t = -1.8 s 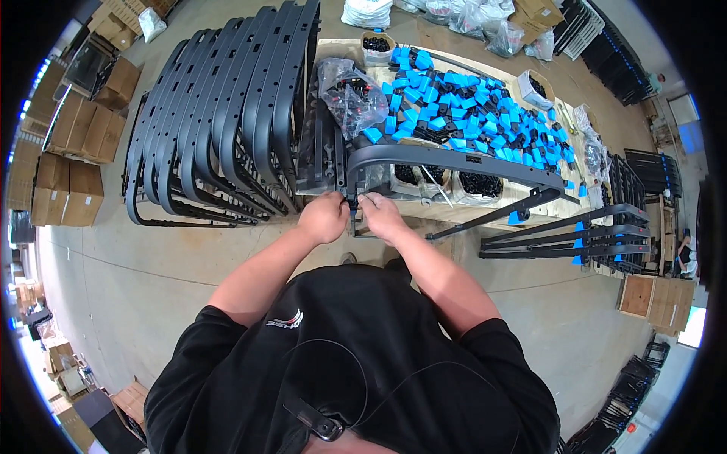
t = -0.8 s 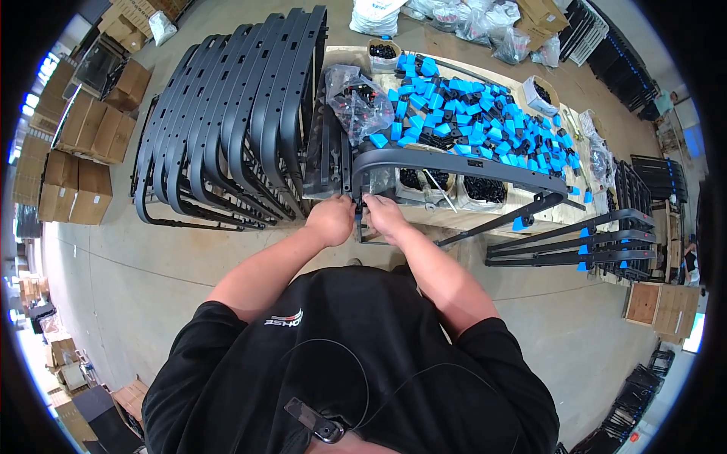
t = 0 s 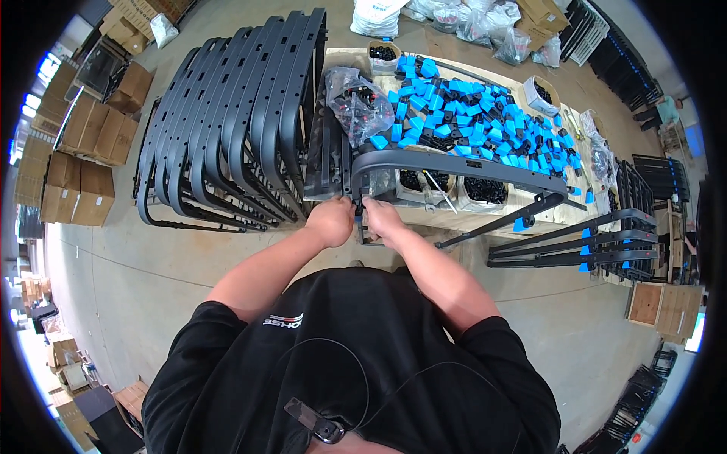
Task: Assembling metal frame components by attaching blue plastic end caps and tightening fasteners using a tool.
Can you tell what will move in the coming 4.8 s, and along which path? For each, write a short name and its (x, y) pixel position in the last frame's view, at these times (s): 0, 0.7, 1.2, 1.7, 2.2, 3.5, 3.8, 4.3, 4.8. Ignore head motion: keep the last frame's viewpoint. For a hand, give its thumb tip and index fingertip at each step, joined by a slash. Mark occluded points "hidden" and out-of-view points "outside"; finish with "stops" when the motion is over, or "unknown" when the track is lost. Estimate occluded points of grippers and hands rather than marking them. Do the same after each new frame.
silver ratchet wrench: (427, 196) (427, 196) (423, 209) (419, 219) (414, 233) (445, 260) (435, 261) (404, 242) (359, 235)
yellow and black T-handle hex key: (435, 186) (435, 186) (435, 186) (428, 176) (391, 221) (310, 215) (306, 210) (314, 205) (317, 205)
left hand: (353, 209)/(345, 210) (350, 209)/(343, 210) (353, 210)/(346, 211) (355, 208)/(348, 211) (386, 223)/(382, 206) (335, 198)/(332, 200) (337, 198)/(334, 198) (336, 195)/(331, 195) (335, 198)/(338, 200)
right hand: (365, 200)/(361, 214) (362, 200)/(357, 209) (394, 176)/(405, 175) (426, 188)/(433, 178) (408, 240)/(398, 228) (443, 258)/(442, 254) (433, 262)/(432, 258) (399, 241)/(401, 241) (356, 235)/(364, 230)

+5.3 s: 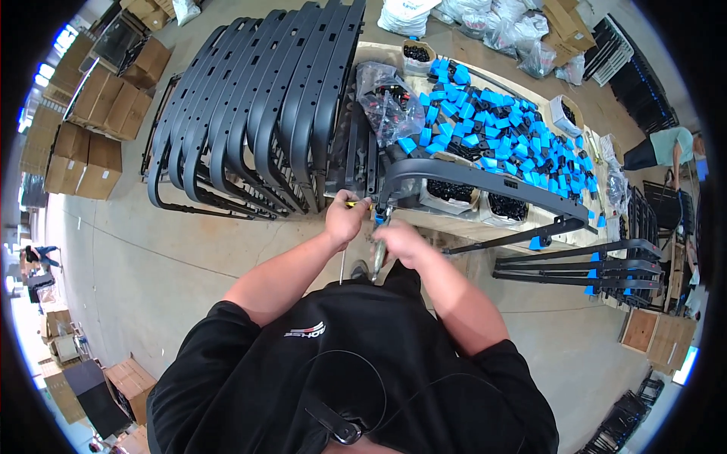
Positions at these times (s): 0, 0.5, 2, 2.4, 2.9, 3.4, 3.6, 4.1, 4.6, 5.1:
silver ratchet wrench: (381, 244) (371, 248) hidden hidden (369, 248) (379, 241) (375, 239) (382, 245) (459, 259) (494, 243)
yellow and black T-handle hex key: (351, 208) (344, 209) (342, 202) (340, 204) (339, 205) (339, 203) (340, 210) (349, 214) (340, 228) (512, 252)
left hand: (369, 201)/(360, 205) (361, 202)/(352, 205) (355, 198)/(346, 201) (355, 199)/(346, 202) (354, 197)/(346, 201) (359, 200)/(344, 190) (357, 229)/(345, 220) (360, 223)/(354, 224) (352, 233)/(342, 235) (497, 272)/(496, 265)
right hand: (378, 233)/(381, 231) (373, 228)/(373, 234) (373, 229)/(377, 226) (374, 234)/(379, 240) (364, 238)/(373, 239) (364, 246)/(373, 237) (363, 248)/(376, 238) (371, 246)/(376, 240) (449, 267)/(453, 261) (503, 250)/(492, 236)

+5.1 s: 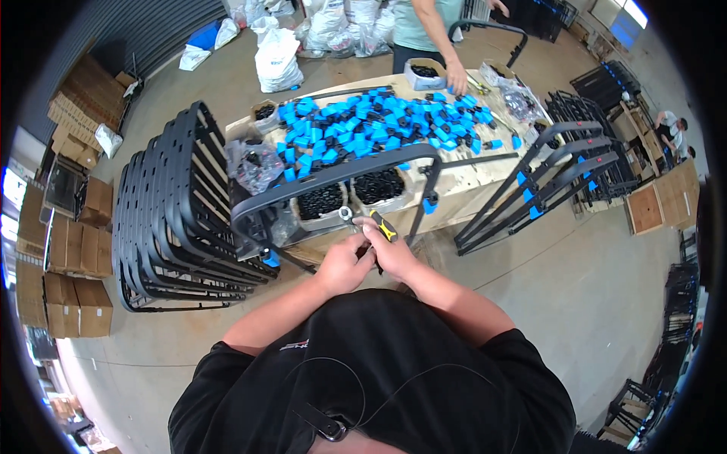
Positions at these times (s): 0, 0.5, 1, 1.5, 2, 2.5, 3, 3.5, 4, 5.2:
silver ratchet wrench: (354, 229) (408, 223) (415, 233) (427, 223) (431, 227) (430, 239) (423, 224) (430, 232) (434, 236) (429, 232)
yellow and black T-handle hex key: (383, 227) (446, 219) (443, 193) (441, 200) (445, 207) (449, 203) (443, 199) (448, 197) stops
left hand: (372, 253)/(371, 247) (413, 226)/(405, 222) (427, 216)/(412, 205) (434, 210)/(433, 210) (435, 213)/(431, 212) (434, 228)/(425, 223) (434, 232)/(428, 234) (432, 224)/(430, 228) (439, 223)/(433, 227) (434, 232)/(426, 234)
right hand: (368, 230)/(357, 224) (441, 224)/(442, 220) (450, 185)/(444, 188) (448, 191)/(441, 193) (447, 192)/(441, 201) (450, 188)/(448, 203) (446, 192)/(444, 200) (440, 193)/(447, 198) stops

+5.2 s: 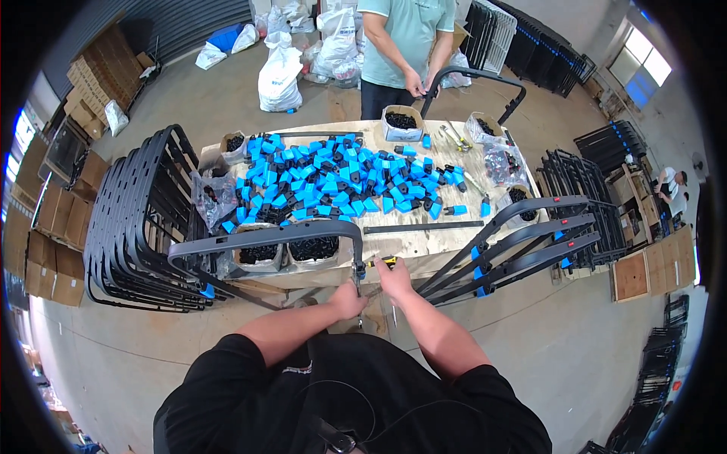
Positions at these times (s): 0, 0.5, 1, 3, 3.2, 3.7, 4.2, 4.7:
silver ratchet wrench: (359, 295) (362, 294) (365, 287) (248, 263) stops
yellow and black T-handle hex key: (389, 263) (389, 263) (387, 261) (275, 260) (261, 240) stops
left hand: (363, 297)/(357, 295) (363, 295)/(358, 299) (368, 287)/(365, 293) (240, 299)/(244, 301) (223, 309)/(227, 311) (218, 280)/(212, 280) (218, 291)/(214, 291) (222, 300)/(217, 304)
right hand: (375, 260)/(386, 264) (377, 257)/(385, 261) (377, 258)/(384, 260) (277, 263)/(280, 268) (295, 291)/(303, 291) (357, 264)/(372, 268) (359, 276)/(373, 272) (354, 282)/(363, 286)

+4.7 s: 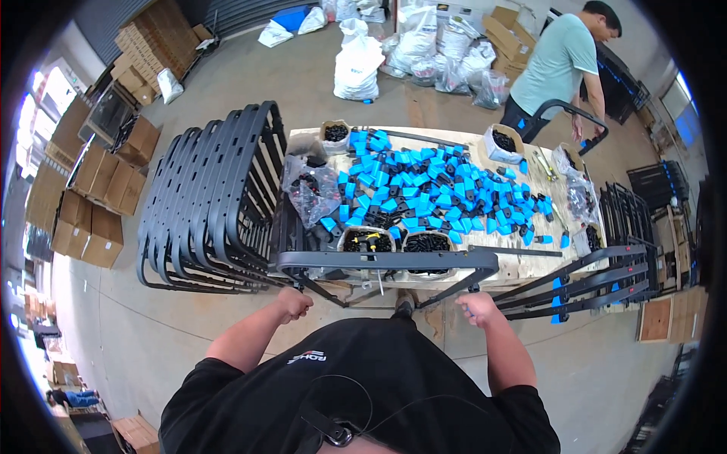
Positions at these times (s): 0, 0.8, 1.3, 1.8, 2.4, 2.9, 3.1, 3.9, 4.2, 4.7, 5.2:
black U-shaped metal frame: (389, 260) (384, 261) (384, 257) (388, 261) (396, 260) (374, 259) stops
small black and red plastic part: hidden hidden hidden hidden hidden hidden hidden hidden (311, 187) (326, 202) (355, 253)
left hand: (312, 303)/(307, 307) (309, 296)/(297, 290) (317, 294)/(309, 277) (313, 288)/(309, 280) (311, 289)/(308, 279) (307, 305)/(297, 297) (270, 286)/(269, 282) (316, 192)/(308, 188) (312, 191)/(309, 188) (334, 210)/(338, 203) (359, 266)/(363, 244)
right hand: (456, 299)/(464, 303) (469, 295)/(478, 307) (472, 304)/(484, 307) (464, 305)/(473, 308) (465, 304)/(484, 282) (384, 184)/(389, 178) (383, 201)/(389, 195) (379, 212)/(385, 208) (380, 211)/(385, 206) (382, 205)/(387, 200) (385, 203)/(390, 197)

